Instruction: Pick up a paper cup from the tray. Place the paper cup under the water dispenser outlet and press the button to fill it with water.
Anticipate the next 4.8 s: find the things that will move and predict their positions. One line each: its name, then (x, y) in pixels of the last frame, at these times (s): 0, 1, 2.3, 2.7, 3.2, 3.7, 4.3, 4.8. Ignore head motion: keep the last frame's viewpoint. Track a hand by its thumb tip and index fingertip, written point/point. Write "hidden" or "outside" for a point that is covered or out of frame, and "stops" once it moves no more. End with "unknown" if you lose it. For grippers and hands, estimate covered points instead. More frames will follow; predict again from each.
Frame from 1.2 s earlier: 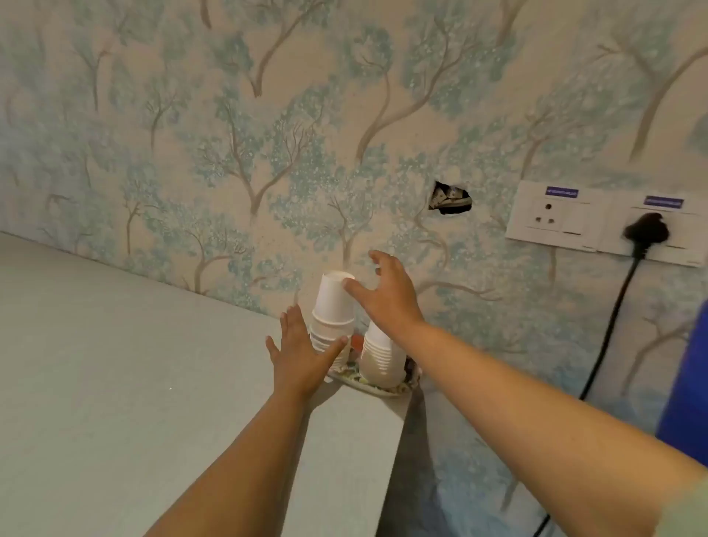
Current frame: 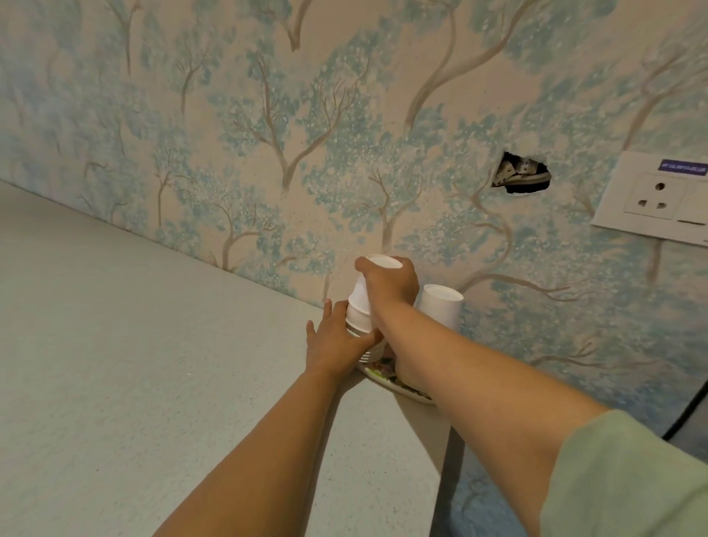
white paper cup: (372, 285) (509, 472) hidden hidden hidden outside outside outside
left hand: (382, 325)/(355, 300) (384, 365)/(347, 321) unknown
right hand: (354, 258)/(379, 259) (590, 487)/(558, 481) unknown

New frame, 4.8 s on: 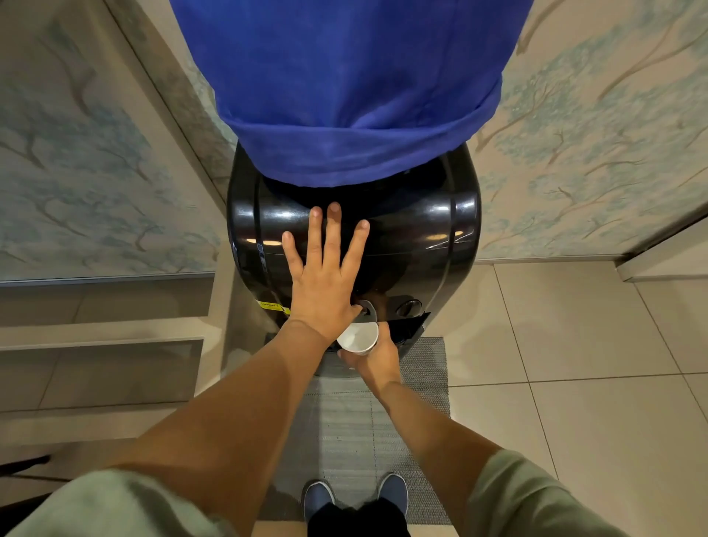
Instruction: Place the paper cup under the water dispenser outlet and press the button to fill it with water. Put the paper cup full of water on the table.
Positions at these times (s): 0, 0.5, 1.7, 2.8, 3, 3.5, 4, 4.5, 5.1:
white paper cup: (358, 338) (354, 335) (354, 337) (360, 365) (367, 369) (350, 353) (180, 310) outside hidden
left hand: (358, 311)/(354, 217) (357, 307)/(353, 218) (357, 309)/(352, 218) (328, 308)/(358, 223) (303, 331)/(329, 266) (238, 355)/(252, 291) (9, 252)/outside unknown
right hand: (337, 349)/(361, 328) (331, 343)/(360, 310) (331, 350)/(362, 310) (338, 392)/(365, 344) (342, 401)/(371, 342) (318, 392)/(358, 314) (120, 370)/(185, 233) outside unknown

